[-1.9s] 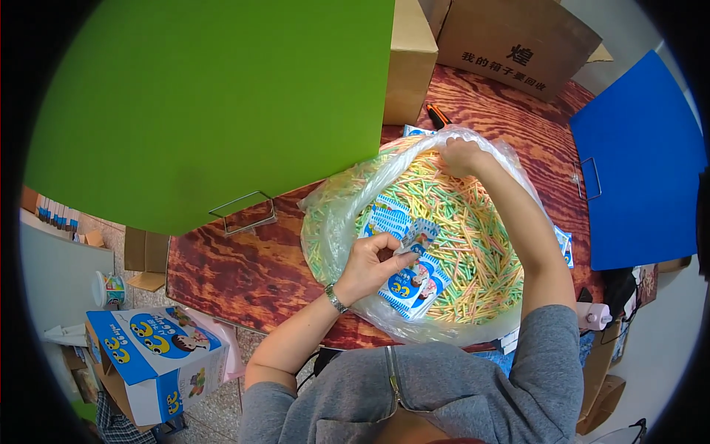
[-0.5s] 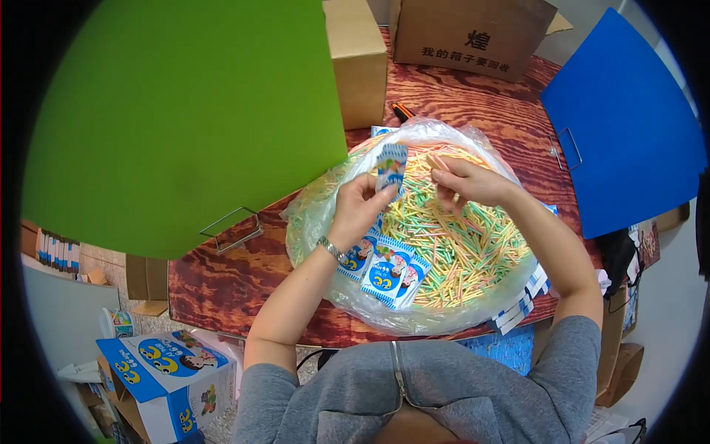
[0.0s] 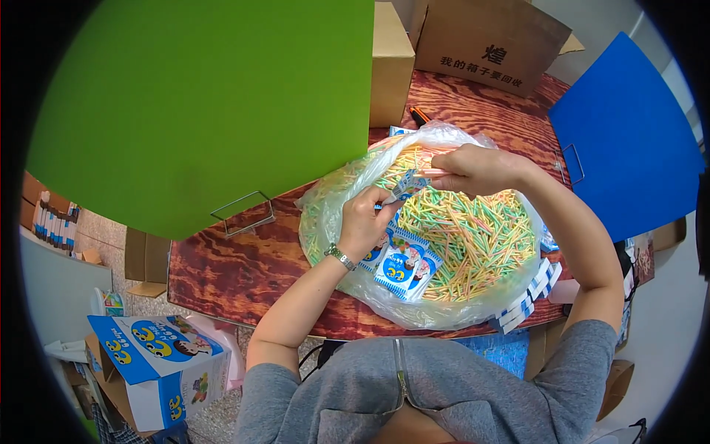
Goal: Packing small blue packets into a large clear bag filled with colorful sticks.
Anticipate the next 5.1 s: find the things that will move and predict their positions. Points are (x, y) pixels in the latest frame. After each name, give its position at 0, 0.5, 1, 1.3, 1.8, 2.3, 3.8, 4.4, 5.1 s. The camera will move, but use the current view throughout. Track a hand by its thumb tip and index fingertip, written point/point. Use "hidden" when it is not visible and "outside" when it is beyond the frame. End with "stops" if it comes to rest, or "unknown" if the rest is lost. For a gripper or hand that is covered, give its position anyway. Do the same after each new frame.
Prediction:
small blue packet: (406, 186) (401, 197) (375, 234) (368, 236) (376, 224) stops
small blue packet: (401, 264) (401, 264) (401, 264) (401, 264) (411, 257) (418, 238) (474, 167) (475, 192) (442, 192)
small bunch of colorful sticks: (433, 173) (418, 183) hidden hidden hidden hidden hidden hidden hidden
small bunch of colorful sticks: hidden hidden hidden hidden hidden hidden (496, 220) (504, 169) (479, 186)
left hand: (398, 204)/(390, 202) (396, 210)/(391, 201) (363, 236)/(365, 227) (368, 256)/(370, 247) (388, 251)/(387, 234) (417, 250)/(408, 251) (473, 172)/(477, 174) (469, 193)/(476, 191) (431, 207)/(422, 203)
right hand: (434, 184)/(449, 181) (431, 199)/(436, 172) (383, 228)/(378, 208) (387, 230)/(391, 207) (427, 238)/(426, 230) (436, 237)/(435, 228) (493, 192)/(483, 202) (501, 164)/(488, 168) (481, 197)/(493, 193)

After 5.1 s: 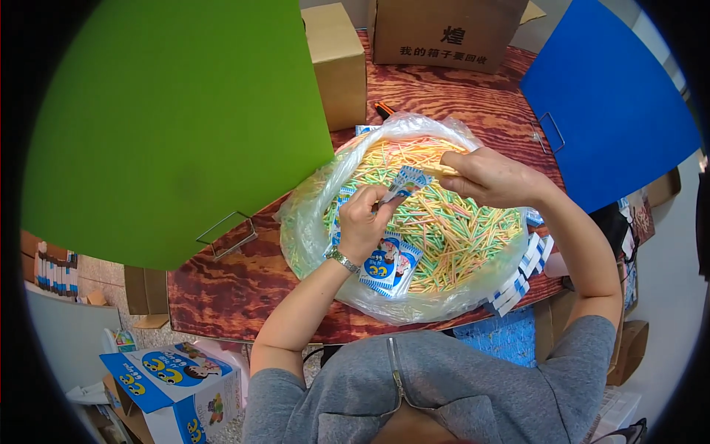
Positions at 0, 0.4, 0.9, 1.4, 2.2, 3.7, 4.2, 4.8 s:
small blue packet: (406, 184) (400, 193) (392, 190) (346, 242) (345, 230) stops
small blue packet: (385, 263) (385, 263) (385, 263) (385, 263) (403, 254) (394, 222) (398, 218) (405, 200)
small bunch of colorful sticks: (439, 172) (427, 184) hidden hidden hidden hidden hidden hidden
left hand: (399, 201)/(388, 199) (389, 203)/(381, 200) (389, 212)/(385, 204) (344, 260)/(342, 250) (383, 253)/(376, 242) (394, 235)/(388, 237) (395, 233)/(388, 236) (406, 210)/(408, 206)
right hand: (442, 183)/(456, 177) (434, 195)/(454, 193) (407, 198)/(393, 159) (356, 232)/(357, 213) (413, 240)/(409, 230) (468, 171)/(457, 159) (472, 169)/(468, 160) (482, 170)/(488, 170)

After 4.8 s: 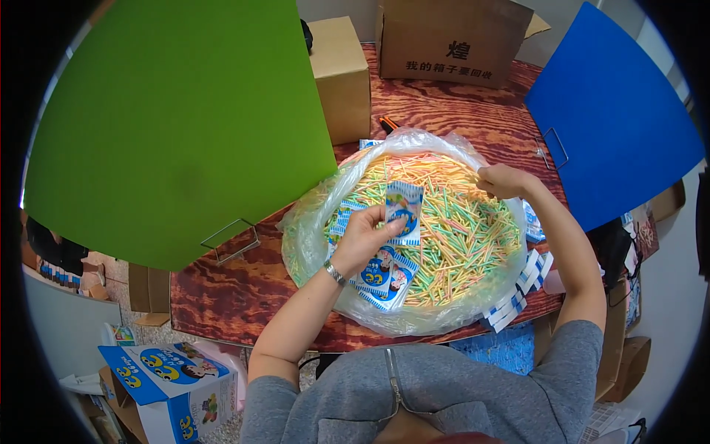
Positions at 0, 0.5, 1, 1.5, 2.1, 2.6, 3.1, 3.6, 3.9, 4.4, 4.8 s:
small blue packet: (403, 213) (441, 178) (368, 195) (350, 218) (347, 231) (342, 231) (338, 254) (345, 255) hidden hidden hidden
stack of blue packets: (347, 224) (347, 224) (347, 224) (347, 224) (347, 224) (347, 224) (347, 224) (351, 240) (342, 262) (331, 265) (339, 261)
small bunch of colorful sticks: (476, 178) (453, 182) (422, 189) (374, 201) (376, 213) (333, 204) hidden hidden hidden hidden hidden
left hand: (403, 223)/(406, 219) (446, 188)/(448, 186) (382, 207)/(378, 206) (353, 230)/(345, 231) (347, 239)/(340, 235) (348, 244)/(347, 236) (332, 268)/(318, 243) (344, 273)/(329, 241) (345, 275)/(315, 233) (347, 278)/(326, 240) (351, 277)/(331, 237)
right hand: (483, 185)/(489, 185) (441, 201)/(438, 209) (430, 189)/(440, 201) (385, 215)/(397, 202) (395, 225)/(407, 209) (343, 233)/(321, 188) (345, 245)/(340, 226) (358, 206)/(360, 196) (334, 248)/(334, 236) (358, 275)/(315, 242) (348, 275)/(325, 213)

